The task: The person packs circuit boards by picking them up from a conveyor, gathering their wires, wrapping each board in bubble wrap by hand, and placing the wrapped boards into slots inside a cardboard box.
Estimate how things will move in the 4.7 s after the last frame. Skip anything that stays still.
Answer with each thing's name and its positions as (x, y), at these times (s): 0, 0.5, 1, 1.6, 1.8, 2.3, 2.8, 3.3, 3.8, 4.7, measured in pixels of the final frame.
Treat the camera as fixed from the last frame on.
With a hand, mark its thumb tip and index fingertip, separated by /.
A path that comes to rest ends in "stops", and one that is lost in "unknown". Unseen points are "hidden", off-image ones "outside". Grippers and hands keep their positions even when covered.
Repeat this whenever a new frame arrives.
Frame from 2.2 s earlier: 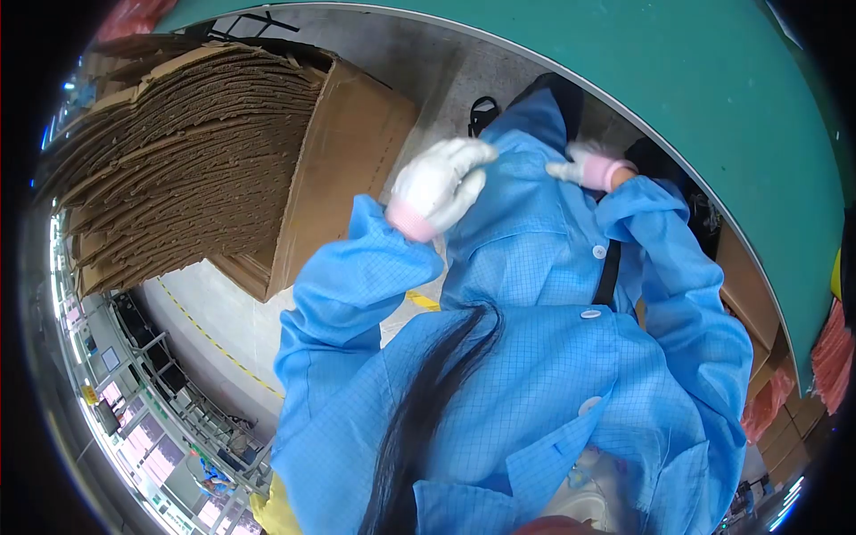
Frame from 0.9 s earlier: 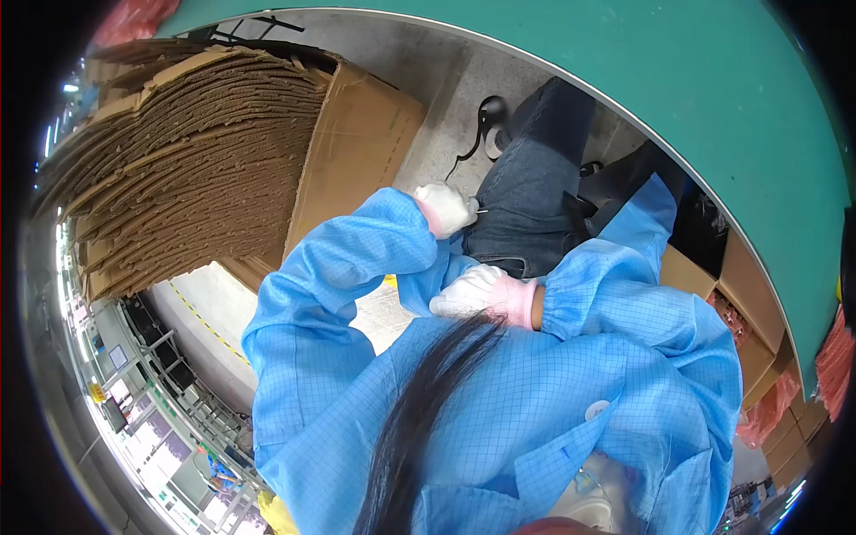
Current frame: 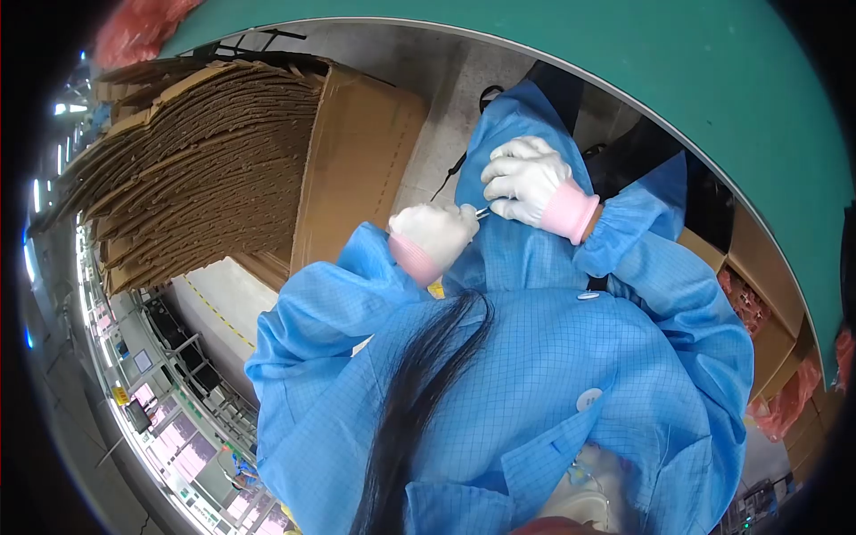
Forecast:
left hand: (460, 224)/(449, 225) (459, 222)/(446, 225) (463, 209)/(457, 199) (418, 167)/(428, 153) (459, 190)/(475, 174) (487, 37)/(490, 42) (646, 152)/(639, 143) (684, 169)/(666, 136) (658, 166)/(642, 139) (731, 309)/(743, 255)
right hand: (499, 208)/(496, 198) (492, 213)/(497, 204) (481, 219)/(484, 203) (484, 211)/(497, 209) (485, 208)/(497, 213) (545, 146)/(555, 118) (634, 174)/(647, 171) (713, 178)/(704, 168) (719, 156)/(705, 145) (733, 150)/(725, 135)

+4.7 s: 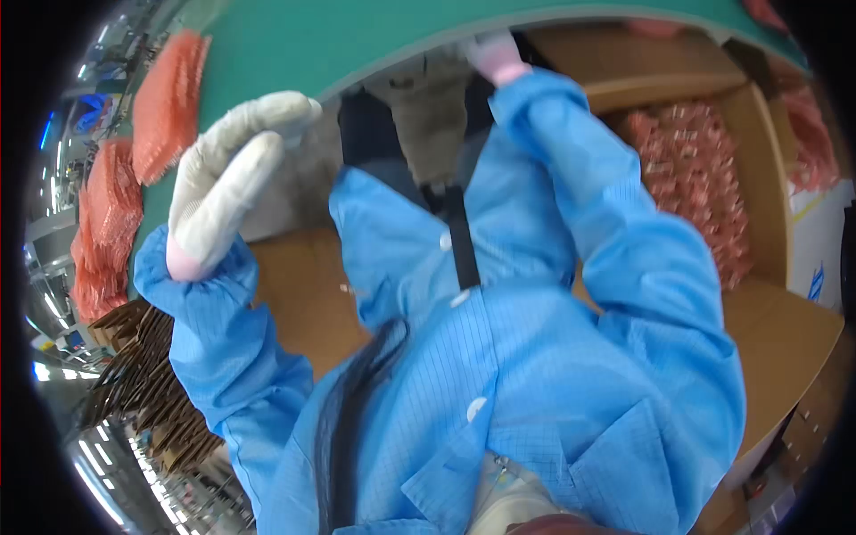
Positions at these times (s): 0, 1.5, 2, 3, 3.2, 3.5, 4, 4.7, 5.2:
white circuit board with springs and wires: hidden hidden (109, 67) (133, 94) stops

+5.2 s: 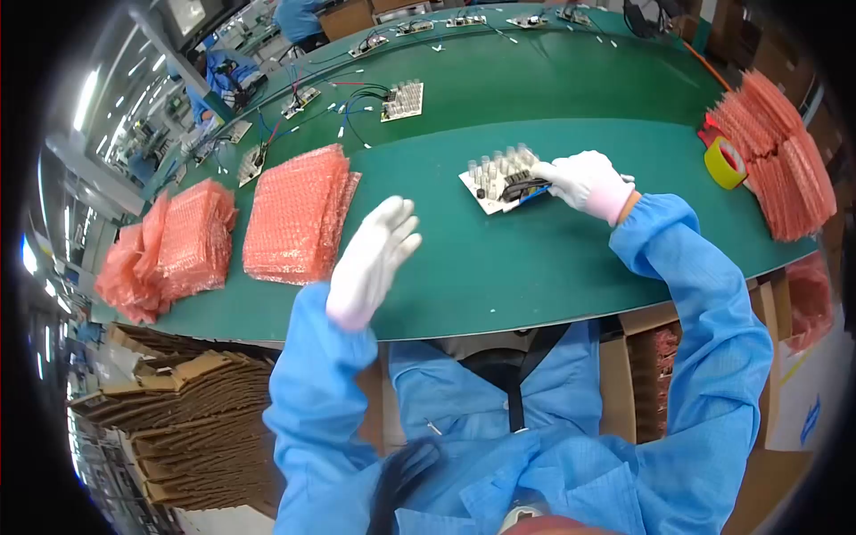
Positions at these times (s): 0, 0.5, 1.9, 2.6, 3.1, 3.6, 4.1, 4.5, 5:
white circuit board with springs and wires: (503, 181) (476, 240) (488, 270) (490, 237) (486, 198) (508, 176) (549, 200) (565, 268) (655, 193)
pink bubble wrap bag: hidden hidden hidden hidden (295, 213) (295, 213) (293, 209) (470, 248) (507, 226)
left hand: (385, 243)/(414, 219) (450, 207)/(499, 200) (470, 304)/(505, 239) (428, 227)/(451, 167) (499, 252)/(466, 169) (522, 237)/(452, 152) (276, 230)/(269, 220) (489, 268)/(477, 270) (447, 204)/(453, 203)
right hand: (554, 190)/(539, 174) (552, 249)/(549, 230) (537, 260)/(504, 197) (536, 246)/(496, 209) (542, 255)/(510, 178) (480, 219)/(492, 175) (583, 203)/(580, 165) (552, 301)/(543, 256) (649, 231)/(679, 199)

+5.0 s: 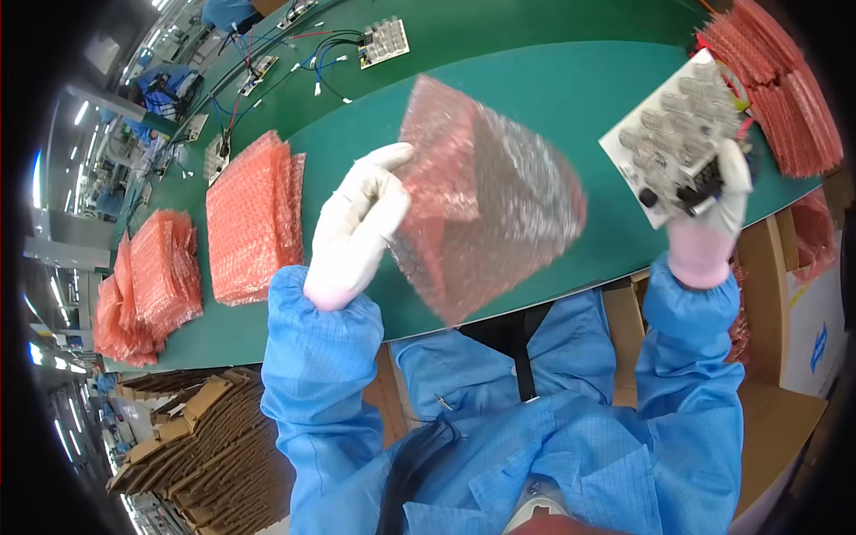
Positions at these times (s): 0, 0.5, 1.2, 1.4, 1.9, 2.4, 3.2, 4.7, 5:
white circuit board with springs and wires: (673, 138) (573, 197) (514, 216) (552, 220) (557, 244) (691, 316) (672, 423) hidden hidden
pink bubble wrap bag: (481, 201) (446, 216) (478, 218) (512, 226) (566, 254) (688, 316) (672, 423) hidden hidden
left hand: (396, 188)/(404, 183) (343, 167)/(371, 161) (561, 353)/(559, 332) (441, 387)/(213, 213) (547, 301)/(554, 230) (659, 354)/(652, 291) (625, 350)/(631, 315) (468, 314)/(471, 266) (393, 254)/(387, 255)
right hand: (664, 182)/(700, 145) (580, 237)/(579, 185) (534, 262)/(515, 207) (557, 254)/(547, 189) (601, 303)/(553, 232) (676, 383)/(735, 347) (676, 426)/(687, 419) (672, 401)/(674, 403) (589, 71)/(575, 24)

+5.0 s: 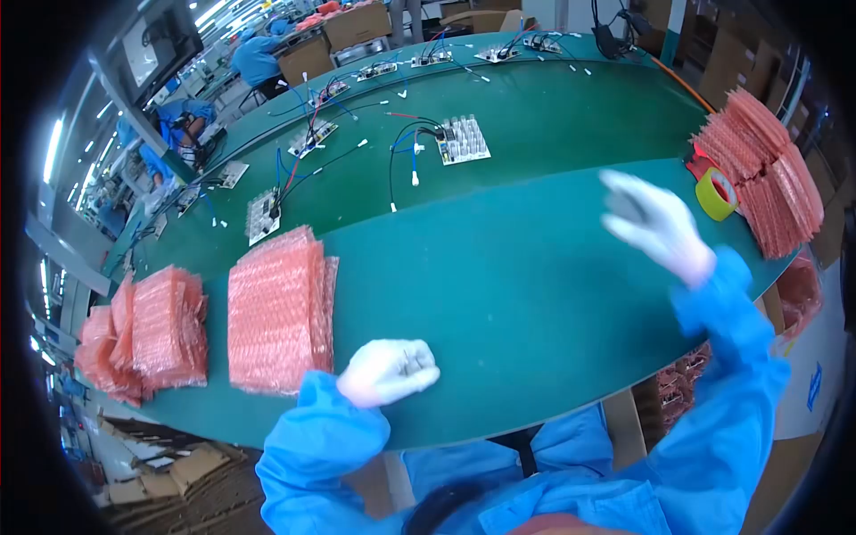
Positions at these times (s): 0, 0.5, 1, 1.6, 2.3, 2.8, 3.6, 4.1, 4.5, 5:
white circuit board with springs and wires: (461, 139) (454, 141) (422, 357) (498, 388) (446, 370) (504, 378) (507, 327) (553, 303) (608, 282) (573, 335)
pink bubble wrap bag: (274, 310) (274, 310) (274, 310) (274, 310) (274, 310) (274, 310) (274, 310) (274, 310) (289, 297) (439, 317)
left hand: (433, 374)/(425, 373) (426, 373)/(421, 369) (375, 349)/(442, 298) (527, 467)/(507, 351) (402, 351)/(478, 324) (507, 430)/(514, 344) (515, 399)/(464, 287) (422, 385)/(359, 303) (303, 344)/(295, 336) (373, 285)/(391, 283)
right hand: (615, 221)/(609, 177) (426, 118)/(423, 113) (496, 262)/(494, 262) (539, 311)/(541, 299) (542, 376)/(507, 352) (547, 378)/(527, 342) (534, 401)/(542, 300) (573, 327)/(564, 294) (634, 319)/(631, 267) (582, 359)/(590, 313)

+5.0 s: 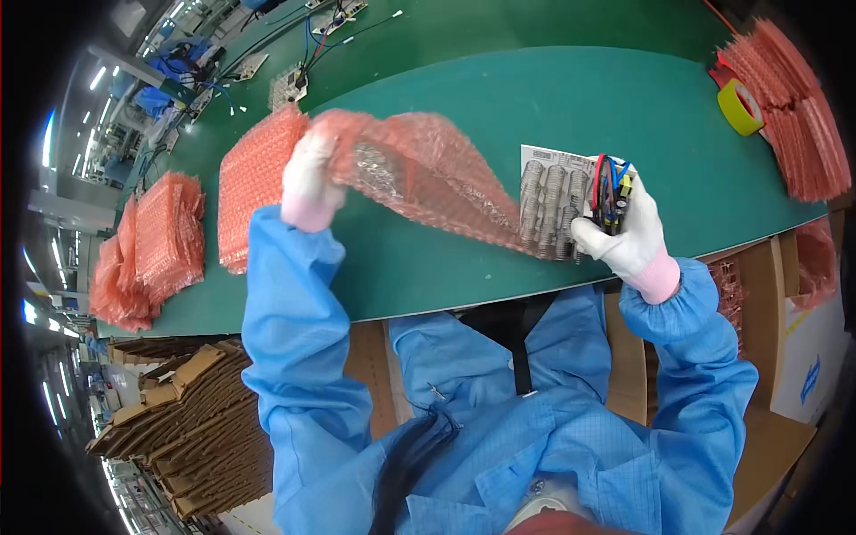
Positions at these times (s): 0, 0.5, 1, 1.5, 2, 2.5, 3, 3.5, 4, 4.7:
white circuit board with springs and wires: (568, 201) (698, 165) (529, 195) (580, 169) (585, 194) (667, 207) (706, 415) (655, 426) hidden hidden
pink bubble wrap bag: (421, 174) (506, 195) (538, 183) (578, 192) (582, 219) (625, 187) (707, 415) (656, 426) hidden hidden
left hand: (337, 125)/(359, 125) (493, 173)/(486, 176) (525, 263)/(523, 243) (530, 343)/(544, 277) (573, 239)/(582, 173) (697, 293)/(657, 184) (601, 187)/(632, 140) (641, 197)/(671, 159) (652, 220)/(689, 189) (292, 148)/(283, 158)
right hand: (574, 218)/(585, 167) (729, 202)/(724, 178) (545, 227)/(532, 191) (581, 203)/(580, 158) (697, 194)/(706, 161) (653, 277)/(673, 209) (716, 418)/(715, 419) (671, 420)/(676, 421) (648, 406)/(653, 413) (553, 80)/(542, 54)

